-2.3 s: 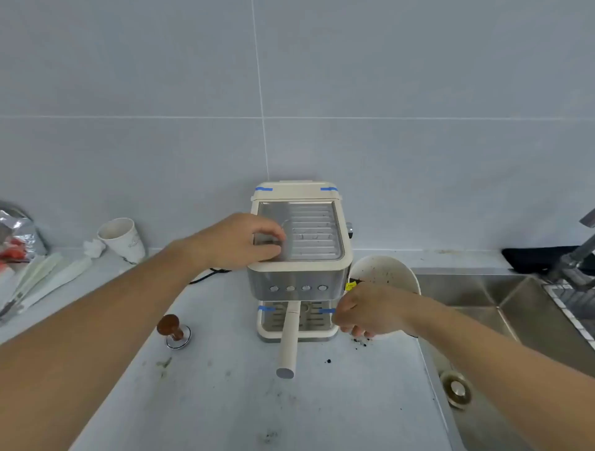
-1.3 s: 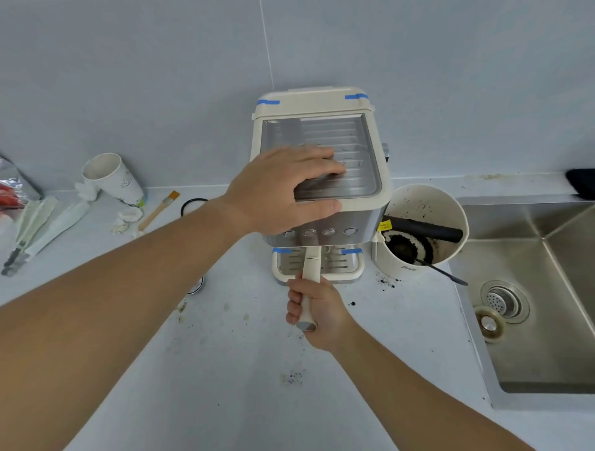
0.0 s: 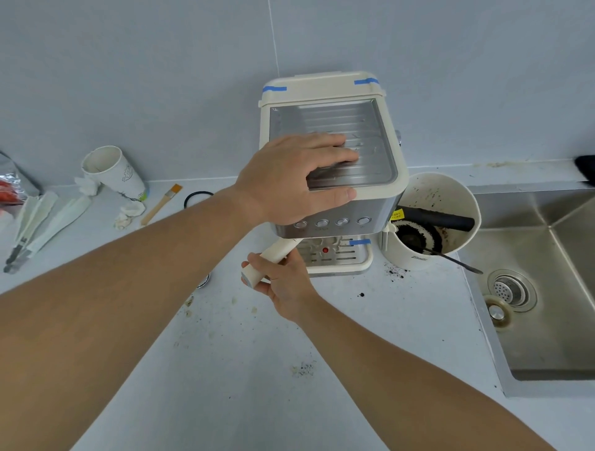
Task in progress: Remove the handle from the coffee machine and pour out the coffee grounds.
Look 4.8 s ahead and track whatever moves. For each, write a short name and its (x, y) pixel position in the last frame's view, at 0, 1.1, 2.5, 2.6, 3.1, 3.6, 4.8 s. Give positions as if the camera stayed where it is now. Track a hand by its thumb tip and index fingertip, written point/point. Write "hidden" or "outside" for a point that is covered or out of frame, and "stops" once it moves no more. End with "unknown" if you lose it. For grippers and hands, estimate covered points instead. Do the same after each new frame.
cream-handled portafilter: (279, 251) (313, 309) (555, 310) (573, 306) (541, 239) (519, 213) (490, 219)
left hand: (352, 185)/(354, 151) (350, 186)/(353, 150) (406, 148)/(386, 145) (403, 148)/(383, 135) (400, 149)/(381, 123) stops
right hand: (246, 259)/(259, 248) (275, 346)/(289, 328) (553, 360)/(493, 322) (569, 336)/(502, 317) (537, 244)/(492, 243) (507, 226)/(496, 223) (488, 244)/(480, 212)

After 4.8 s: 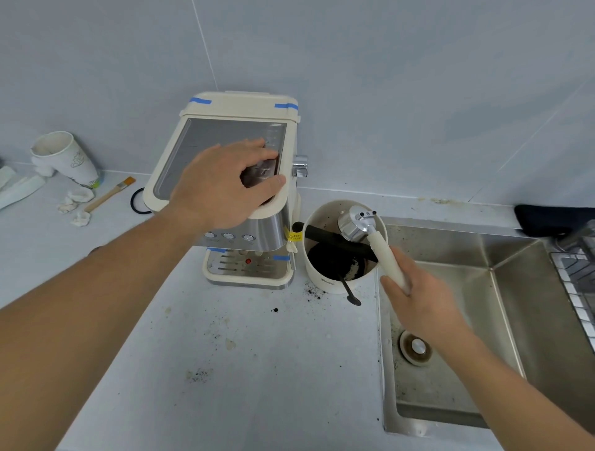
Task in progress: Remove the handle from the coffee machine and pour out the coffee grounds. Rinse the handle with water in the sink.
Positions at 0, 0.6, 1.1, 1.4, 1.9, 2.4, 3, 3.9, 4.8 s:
cream-handled portafilter: (383, 253) (384, 255) (406, 272) (427, 291) (427, 327) (434, 345) (465, 345) (485, 314) (518, 300)
left hand: (282, 174)/(276, 146) (281, 175)/(277, 148) (304, 189)/(299, 170) (398, 273)/(403, 269) (431, 319)/(426, 312) (439, 345)/(440, 332) (475, 344)/(468, 329) (490, 316)/(487, 300) (522, 304)/(523, 289)
right hand: (384, 277)/(384, 244) (380, 281)/(391, 262) (404, 283)/(397, 279) (434, 302)/(407, 299) (432, 356)/(421, 353) (450, 383)/(429, 359) (490, 390)/(478, 368) outside outside

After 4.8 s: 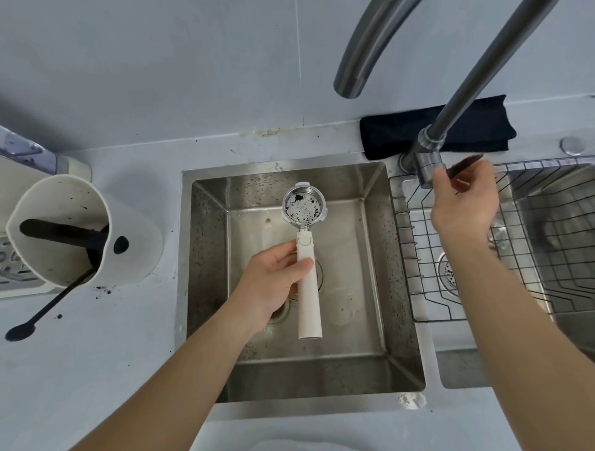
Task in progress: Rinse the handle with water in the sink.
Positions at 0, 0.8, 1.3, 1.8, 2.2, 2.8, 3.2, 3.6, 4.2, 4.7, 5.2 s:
cream-handled portafilter: (306, 260) (315, 248) (320, 241) (327, 226) (324, 233) (298, 230) (308, 220) (322, 215) (326, 233) (305, 240) (305, 222)
left hand: (310, 264)/(314, 245) (319, 252)/(324, 234) (326, 246)/(328, 224) (330, 229)/(340, 214) (333, 225)/(338, 222) (304, 234)/(315, 204) (316, 223)/(322, 194) (327, 219)/(333, 197) (335, 227)/(340, 223) (315, 240)/(318, 213) (313, 222)/(315, 199)

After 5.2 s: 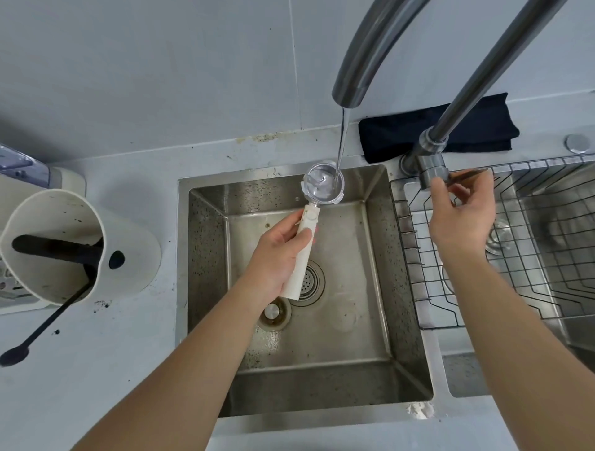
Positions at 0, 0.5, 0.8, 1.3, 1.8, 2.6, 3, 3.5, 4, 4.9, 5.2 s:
cream-handled portafilter: (306, 231) (329, 228) (326, 234) (321, 243) (298, 251) (293, 244) (262, 249) (262, 257) (267, 261) (272, 266) (270, 267)
left hand: (314, 230)/(316, 207) (333, 219)/(337, 221) (332, 225)/(337, 228) (329, 238)/(331, 226) (308, 252)/(304, 226) (299, 243)/(302, 223) (275, 254)/(275, 224) (271, 260)/(270, 231) (272, 262)/(273, 240) stops
right hand: (440, 177)/(452, 180) (439, 177)/(452, 182) (439, 177)/(452, 181) (438, 177)/(451, 182) (468, 174)/(448, 198) (452, 177)/(464, 177) (473, 175)/(459, 179) (478, 168)/(457, 182) (476, 152)/(458, 167) (475, 159)/(455, 168) (466, 181)/(448, 183)

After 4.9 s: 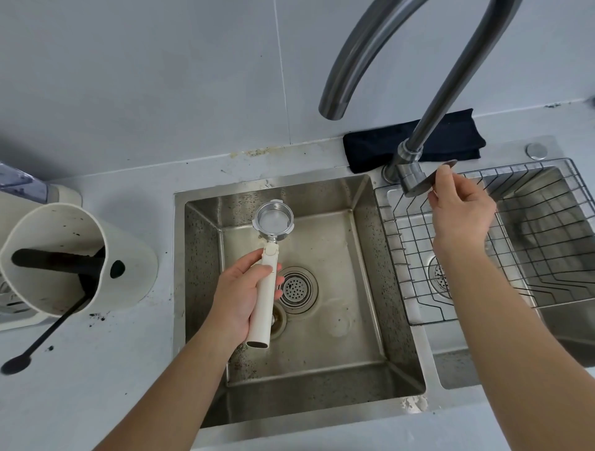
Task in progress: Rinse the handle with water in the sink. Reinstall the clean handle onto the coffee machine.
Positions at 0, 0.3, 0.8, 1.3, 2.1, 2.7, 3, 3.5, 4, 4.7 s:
cream-handled portafilter: (268, 271) (266, 271) (272, 267) (255, 296) (169, 369) (107, 444) outside outside outside outside
left hand: (271, 271)/(272, 250) (271, 269)/(270, 248) (277, 263)/(277, 242) (257, 291)/(255, 268) (167, 365)/(171, 338) (107, 443)/(115, 409) outside/(65, 427) outside outside outside
right hand: (445, 165)/(430, 174) (439, 185)/(424, 187) (299, 289)/(293, 287) (252, 345)/(251, 321) (160, 427)/(168, 397) outside outside outside outside outside

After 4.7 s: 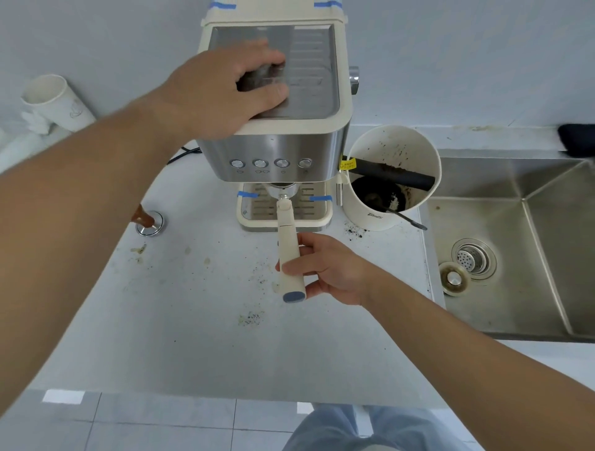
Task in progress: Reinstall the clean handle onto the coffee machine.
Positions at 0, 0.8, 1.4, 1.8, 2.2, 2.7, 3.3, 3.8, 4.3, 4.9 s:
cream-handled portafilter: (287, 234) (264, 211) (242, 198) (241, 199) (238, 196) (229, 193) (241, 197) (245, 201) (214, 187) (216, 189)
left hand: (282, 87)/(285, 53) (281, 79)/(284, 53) (280, 75)/(282, 52) stops
right hand: (282, 271)/(277, 247) (244, 239)/(252, 219) (206, 220)/(227, 202) (202, 222)/(223, 201) (196, 213)/(221, 198) (188, 202)/(216, 194) (203, 214)/(222, 198) (209, 224)/(231, 202) (179, 184)/(213, 184) (181, 189)/(213, 185)

